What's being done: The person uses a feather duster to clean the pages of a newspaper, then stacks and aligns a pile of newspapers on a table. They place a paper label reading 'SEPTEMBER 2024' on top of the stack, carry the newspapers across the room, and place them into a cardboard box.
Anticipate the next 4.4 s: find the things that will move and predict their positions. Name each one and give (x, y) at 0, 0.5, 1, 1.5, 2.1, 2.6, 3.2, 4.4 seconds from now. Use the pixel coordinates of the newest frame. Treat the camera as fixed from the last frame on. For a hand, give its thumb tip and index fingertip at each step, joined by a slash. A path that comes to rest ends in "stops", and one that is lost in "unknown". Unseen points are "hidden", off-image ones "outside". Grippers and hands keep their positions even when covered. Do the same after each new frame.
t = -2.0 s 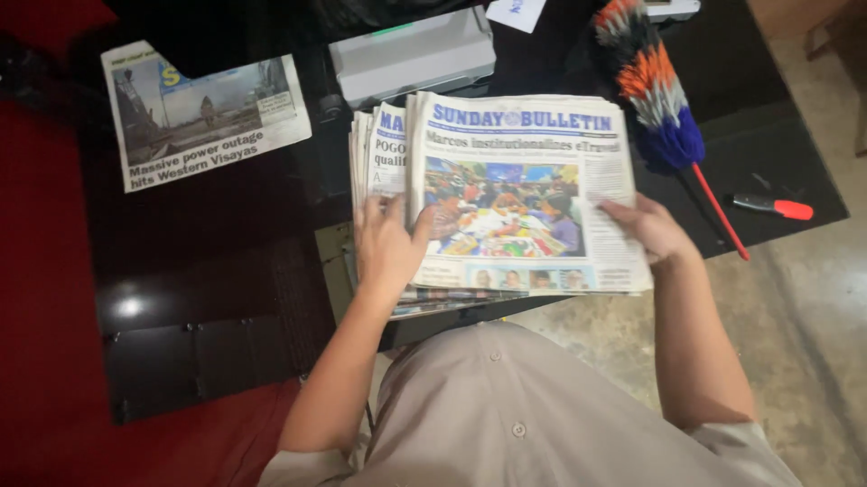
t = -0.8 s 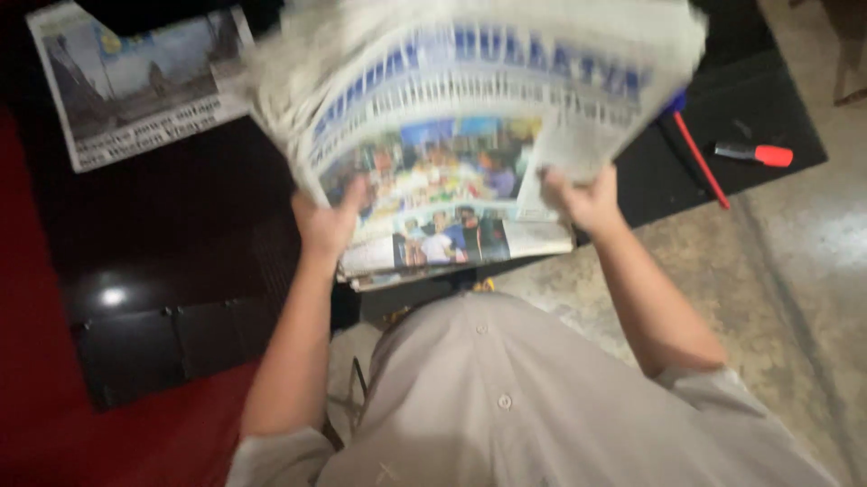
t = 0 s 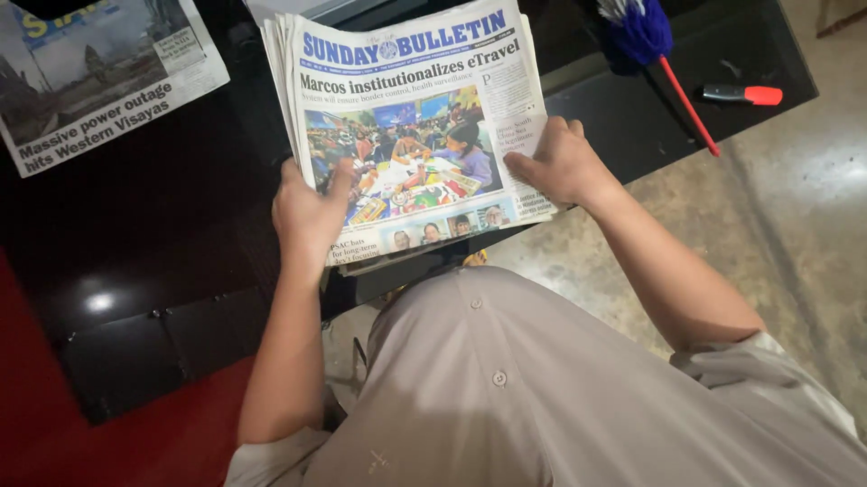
stack of Sunday Bulletin newspapers: (413, 133) (422, 134) (413, 132) (420, 136) (423, 131) (421, 133) (427, 133) (447, 148)
left hand: (348, 169)/(310, 175) (353, 169)/(312, 170) (348, 171)/(305, 167) (351, 172)/(309, 168) (340, 172)/(309, 174) (342, 174)/(305, 167) (349, 189)/(311, 175) (251, 169)/(313, 158)
right hand: (510, 164)/(546, 143) (507, 138)/(536, 127) (517, 159)/(550, 137) (514, 163)/(556, 136) (539, 124)/(536, 106) (531, 151)/(533, 131) (544, 141)/(545, 128) (588, 182)/(588, 143)

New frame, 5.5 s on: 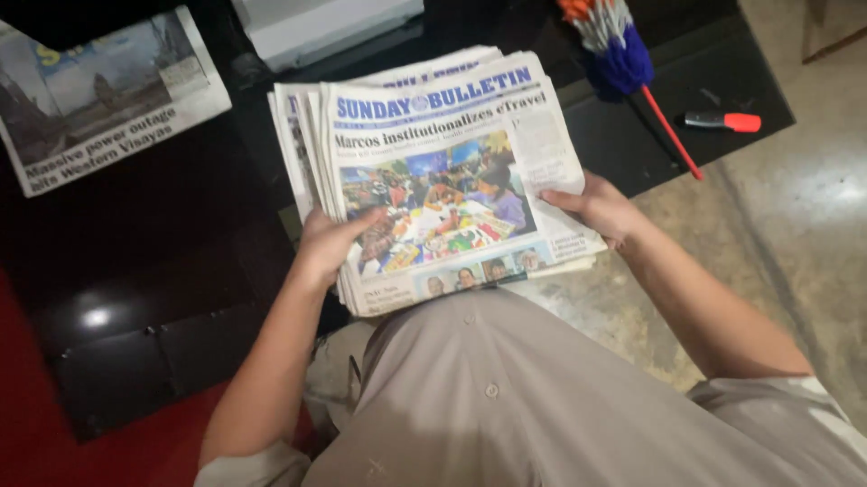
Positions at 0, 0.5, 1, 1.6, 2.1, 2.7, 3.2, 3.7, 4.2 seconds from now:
stack of Sunday Bulletin newspapers: (451, 185) (424, 124) (427, 128) (425, 171) (447, 179) (409, 206) (389, 130) (424, 232) (402, 177)
left hand: (389, 218)/(363, 207) (315, 219)/(272, 165) (329, 212)/(270, 177) (343, 190)/(303, 194) (376, 188)/(340, 201) (341, 259)/(313, 227) (313, 220)/(270, 178) (269, 198)/(252, 168) (316, 210)/(293, 181)
right hand: (542, 204)/(549, 189) (516, 194)/(541, 137) (511, 168)/(534, 134) (500, 159)/(544, 152) (516, 149)/(532, 156) (490, 192)/(509, 159) (487, 161)/(492, 120) (492, 171)/(500, 144) (491, 152)/(508, 143)

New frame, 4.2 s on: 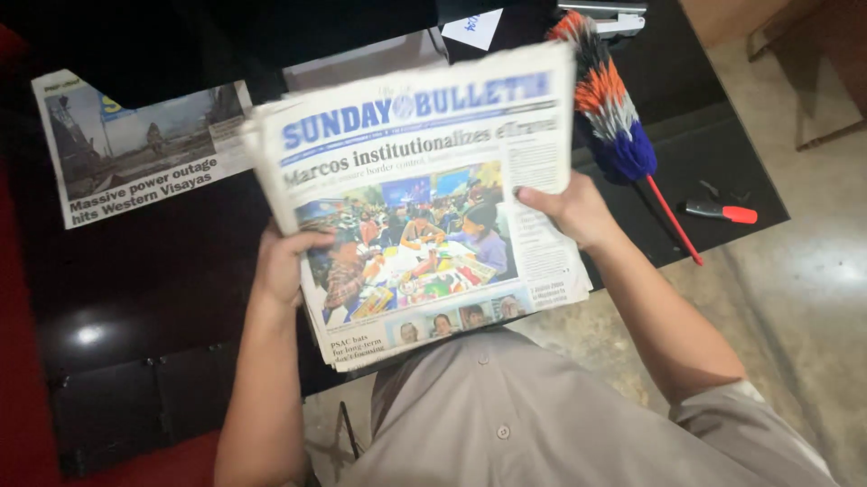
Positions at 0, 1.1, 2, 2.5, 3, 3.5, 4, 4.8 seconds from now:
stack of Sunday Bulletin newspapers: (423, 216) (435, 236) (427, 225) (421, 231) (414, 236) (425, 241) (397, 232) (410, 234)
white SEPTEMBER 2024 paper label: (473, 27) (483, 52) (414, 288) (431, 265) (425, 283) stops
left hand: (335, 242)/(314, 212) (351, 249)/(338, 247) (364, 238)/(334, 239) (345, 241)/(317, 232) (301, 273)/(300, 250) (413, 272)/(404, 253) (478, 301)/(469, 263) (485, 282)/(476, 255)
right hand: (510, 197)/(525, 189) (478, 87)/(485, 77) (470, 233)/(448, 218) (449, 248)/(449, 196) (541, 230)/(527, 200) (509, 239)/(523, 193) (533, 288)/(523, 268) (547, 261)/(532, 258)

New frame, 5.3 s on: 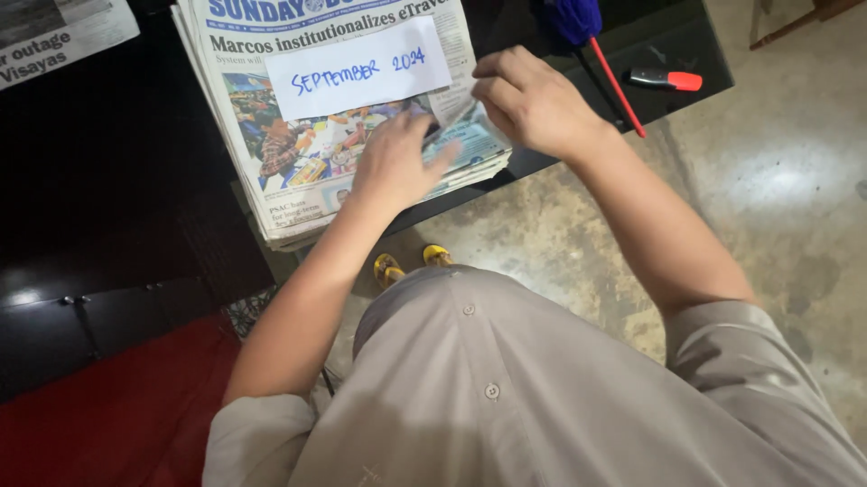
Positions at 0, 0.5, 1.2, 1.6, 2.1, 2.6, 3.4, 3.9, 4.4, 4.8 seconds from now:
stack of Sunday Bulletin newspapers: (345, 101) (318, 98) (320, 92) (312, 94) (313, 94) stops
left hand: (459, 150)/(428, 129) (406, 132)/(398, 137) (434, 154)/(415, 132) (410, 138)/(404, 135) (436, 167)/(410, 129) (420, 147)/(407, 130) (426, 156)/(415, 132) (440, 176)/(416, 132) (428, 164)/(416, 130) (427, 170)/(415, 133)
right hand: (489, 101)/(482, 88) (513, 138)/(489, 135) (476, 106)/(476, 99) (479, 175)/(475, 146) (456, 118)/(456, 107) (504, 148)/(485, 142) (485, 177)/(478, 149) (460, 138)/(474, 128) (479, 171)/(484, 148) (473, 138)/(494, 120)

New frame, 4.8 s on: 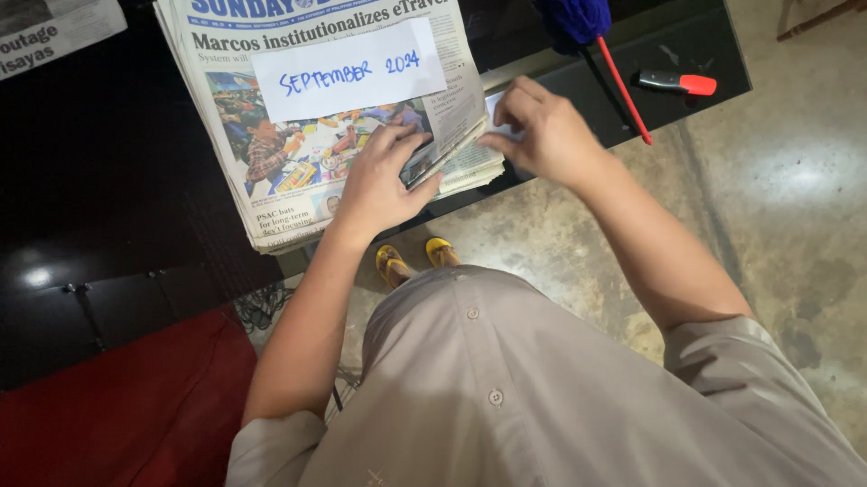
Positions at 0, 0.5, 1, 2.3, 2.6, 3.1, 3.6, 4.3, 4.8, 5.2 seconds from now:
left hand: (436, 176)/(424, 139) (437, 174)/(427, 136) (428, 179)/(423, 132) (435, 142)/(434, 102) (414, 165)/(421, 146) (388, 188)/(406, 158) (385, 191)/(414, 161) (406, 189)/(384, 163) (405, 184)/(379, 165) (398, 175)/(367, 167)
right hand: (483, 145)/(505, 128) (496, 145)/(491, 137) (499, 173)/(497, 139) (429, 181)/(438, 179) (433, 184)/(445, 188) (438, 193)/(435, 187) (446, 200)/(433, 192) (441, 193)/(436, 184) (443, 169)/(449, 164) (451, 161)/(470, 155)

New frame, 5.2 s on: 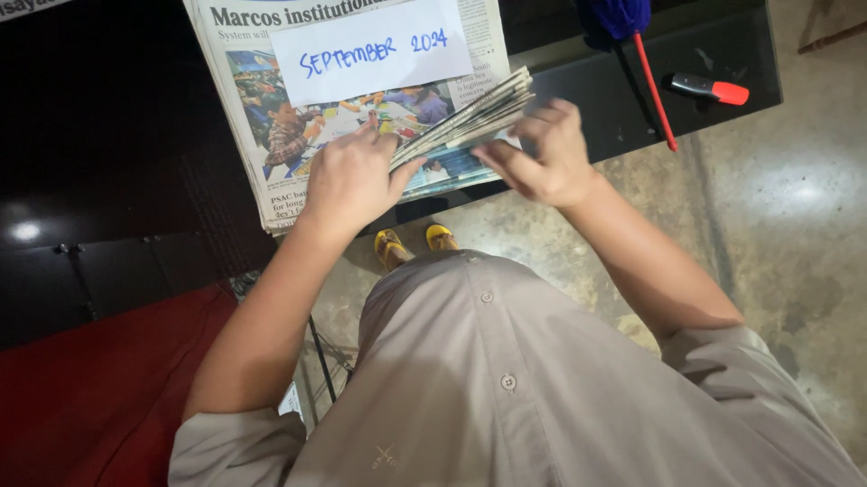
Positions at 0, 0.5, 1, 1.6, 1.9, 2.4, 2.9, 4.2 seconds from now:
left hand: (418, 158)/(386, 147) (417, 163)/(392, 148) (426, 159)/(392, 140) (428, 138)/(431, 119) (451, 168)/(423, 124) (432, 151)/(409, 129) (434, 148)/(408, 129) (447, 161)/(418, 130)
right hand: (475, 147)/(496, 142) (500, 151)/(506, 141) (492, 119)/(500, 105) (506, 151)/(516, 153) (507, 132)/(516, 135) (504, 165)/(513, 149) (502, 136)/(512, 134) (499, 144)/(503, 134)

